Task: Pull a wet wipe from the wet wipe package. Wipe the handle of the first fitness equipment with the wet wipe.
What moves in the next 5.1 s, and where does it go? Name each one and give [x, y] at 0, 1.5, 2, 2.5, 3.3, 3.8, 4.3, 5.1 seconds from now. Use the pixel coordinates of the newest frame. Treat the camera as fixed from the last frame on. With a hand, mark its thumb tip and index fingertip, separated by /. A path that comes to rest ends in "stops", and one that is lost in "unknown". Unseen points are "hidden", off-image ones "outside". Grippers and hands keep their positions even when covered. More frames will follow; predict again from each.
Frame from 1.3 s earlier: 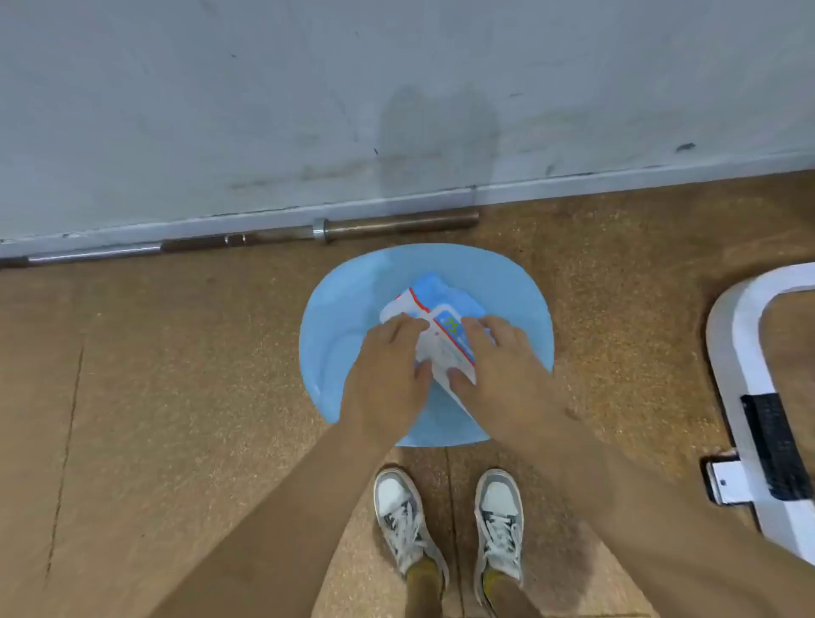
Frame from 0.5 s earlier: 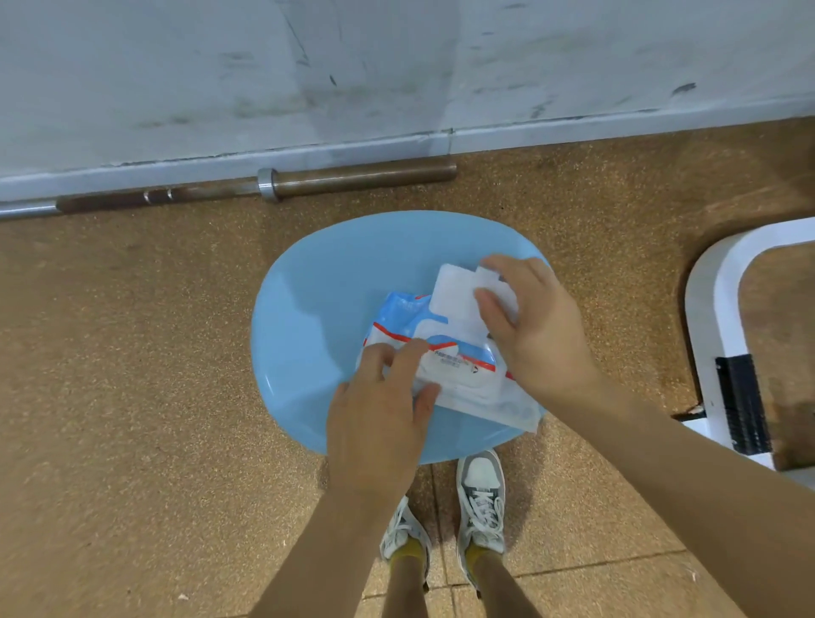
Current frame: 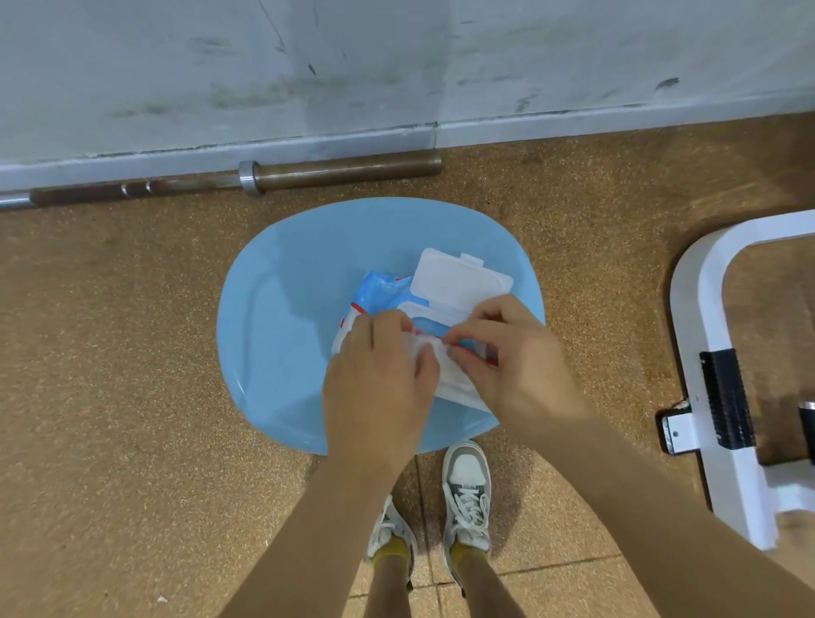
white wet wipe: hidden [430, 317] [452, 337] [529, 308] [595, 314] hidden hidden hidden
left hand: [429, 345]/[406, 332] [419, 324]/[422, 322] [415, 330]/[410, 334] [456, 373]/[453, 334] [463, 361]/[463, 375] unknown
right hand: [456, 348]/[446, 341] [445, 297]/[435, 314] [454, 335]/[448, 335] [545, 289]/[528, 279] [629, 310]/[596, 300] unknown

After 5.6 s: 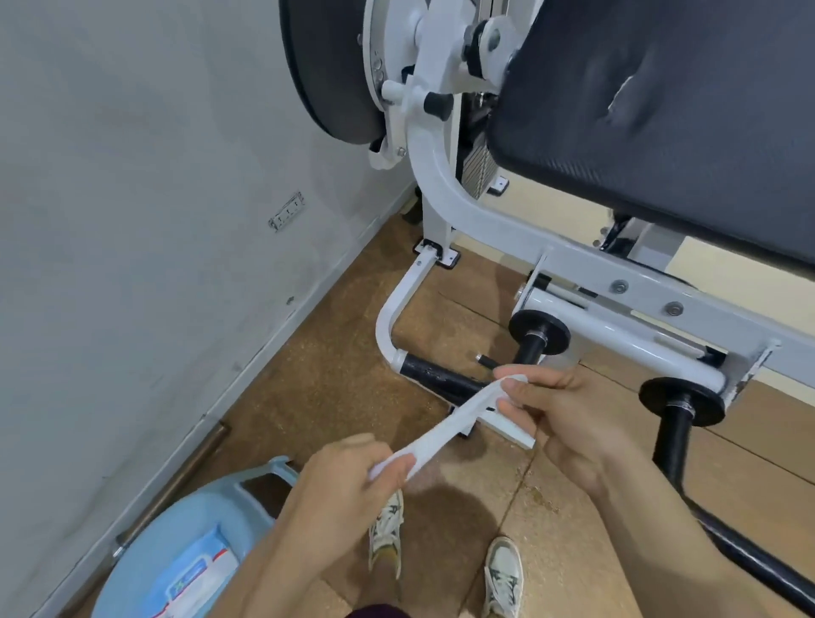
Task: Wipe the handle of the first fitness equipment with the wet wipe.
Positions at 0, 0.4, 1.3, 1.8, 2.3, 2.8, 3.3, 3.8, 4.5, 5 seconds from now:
white wet wipe: [448, 427] [396, 380] [403, 357] [422, 353] [424, 371] [432, 355] [427, 364] [435, 369] [451, 370] [453, 373]
left hand: [411, 454]/[378, 492] [391, 404]/[386, 397] [402, 362]/[416, 340] [408, 371]/[420, 351] [420, 363]/[428, 355] [418, 373]/[429, 358] [407, 360]/[420, 340] [422, 380]/[440, 356] [431, 383]/[448, 367] [425, 372]/[442, 360]
right hand: [502, 387]/[493, 377] [424, 369]/[415, 362] [412, 352]/[406, 354] [412, 385]/[412, 356] [428, 402]/[429, 374] [422, 373]/[431, 353] [436, 378]/[437, 366] [438, 386]/[440, 369] [447, 382]/[453, 370] [463, 391]/[467, 373]

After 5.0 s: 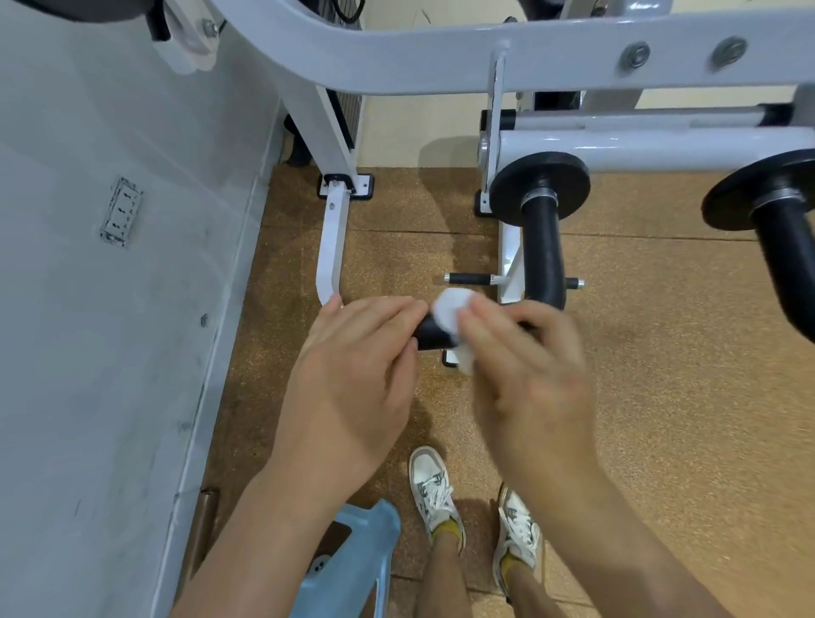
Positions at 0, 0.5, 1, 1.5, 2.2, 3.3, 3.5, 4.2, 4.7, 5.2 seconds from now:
white wet wipe: [453, 315] [460, 307] [515, 301] [514, 312] [553, 309] [543, 313] [564, 276] [528, 249] [543, 264] [533, 192]
left hand: [409, 337]/[425, 303] [431, 346]/[446, 297] [461, 356]/[475, 300] [480, 357]/[498, 300] [542, 341]/[534, 314] [532, 283]/[551, 258] [531, 294]/[559, 266] [520, 289]/[540, 266] [550, 264]/[555, 239] [588, 263]/[568, 226]
right hand: [482, 334]/[474, 303] [448, 347]/[438, 309] [516, 334]/[506, 299] [535, 322]/[523, 291] [563, 320]/[551, 295] [535, 327]/[532, 298] [570, 283]/[559, 281] [543, 245]/[536, 238] [545, 266]/[535, 251] [550, 189]/[547, 182]

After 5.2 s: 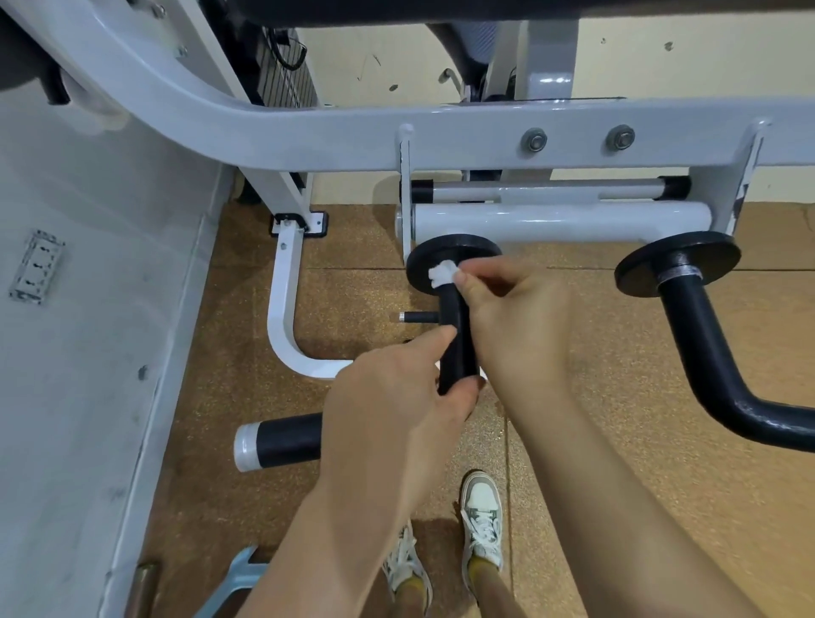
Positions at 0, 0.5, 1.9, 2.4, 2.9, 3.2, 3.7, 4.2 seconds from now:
white wet wipe: [443, 274] [469, 272] [474, 285] [478, 300] [482, 283] [481, 306] [480, 350] [469, 419]
left hand: [491, 361]/[473, 317] [452, 349]/[464, 322] [447, 300]/[476, 260] [463, 328]/[469, 282] [466, 334]/[476, 292] [474, 370]/[473, 327] [460, 427]/[488, 363] [376, 442]/[396, 404]
right hand: [460, 271]/[456, 264] [470, 280]/[471, 273] [470, 302]/[460, 289] [475, 307]/[474, 304] [484, 292]/[487, 286] [483, 313]/[486, 310] [482, 352]/[482, 355] [465, 425]/[475, 425]

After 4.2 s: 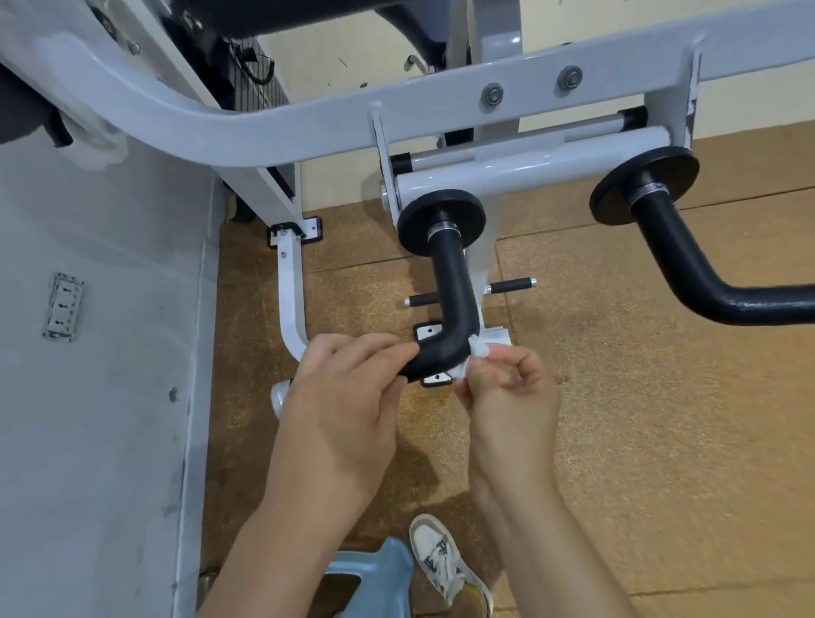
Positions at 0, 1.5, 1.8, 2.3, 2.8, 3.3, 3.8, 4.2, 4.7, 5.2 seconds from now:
white wet wipe: [474, 350] [324, 409] [327, 407] [286, 424] [285, 425] [300, 363] [288, 335] [280, 367] [300, 372] [285, 376]
left hand: [394, 380]/[406, 346] [314, 424]/[315, 414] [345, 416]/[350, 403] [284, 425]/[288, 412] [314, 429]/[292, 455] [249, 379]/[236, 362] [306, 321]/[295, 313] [279, 358]/[281, 339] [277, 364]/[295, 363] [264, 352]/[282, 370]
right hand: [472, 358]/[479, 353] [370, 416]/[345, 391] [341, 420]/[326, 387] [336, 418]/[326, 417] [290, 434]/[281, 395] [338, 334]/[338, 297] [289, 309]/[276, 315] [276, 364]/[266, 352] [302, 364]/[324, 375] [282, 367]/[278, 380]

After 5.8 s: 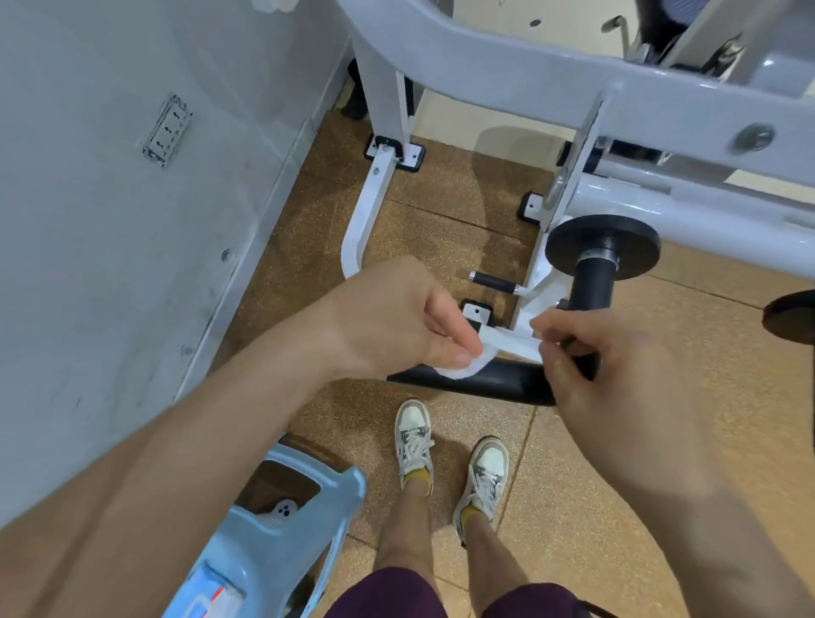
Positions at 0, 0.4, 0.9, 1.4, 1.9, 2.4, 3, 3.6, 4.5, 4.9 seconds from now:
white wet wipe: [469, 362] [458, 348] [551, 353] [553, 340] [570, 317] [579, 256] [574, 262] [591, 253] [578, 262] [668, 272]
left hand: [468, 358]/[480, 349] [474, 338]/[474, 346] [565, 359]/[553, 362] [566, 321]/[565, 323] [586, 316]/[586, 318] [589, 257]/[583, 259] [577, 257]/[582, 265] [586, 252]/[592, 250] [581, 257]/[601, 275] [665, 268]/[677, 271]
right hand: [546, 351]/[526, 324] [582, 363]/[605, 301] [578, 357]/[591, 309] [586, 360]/[600, 309] [585, 362]/[604, 313] [591, 352]/[609, 309] [623, 308]/[620, 270] [652, 307]/[654, 272] [624, 313]/[617, 279] [657, 294]/[658, 261]

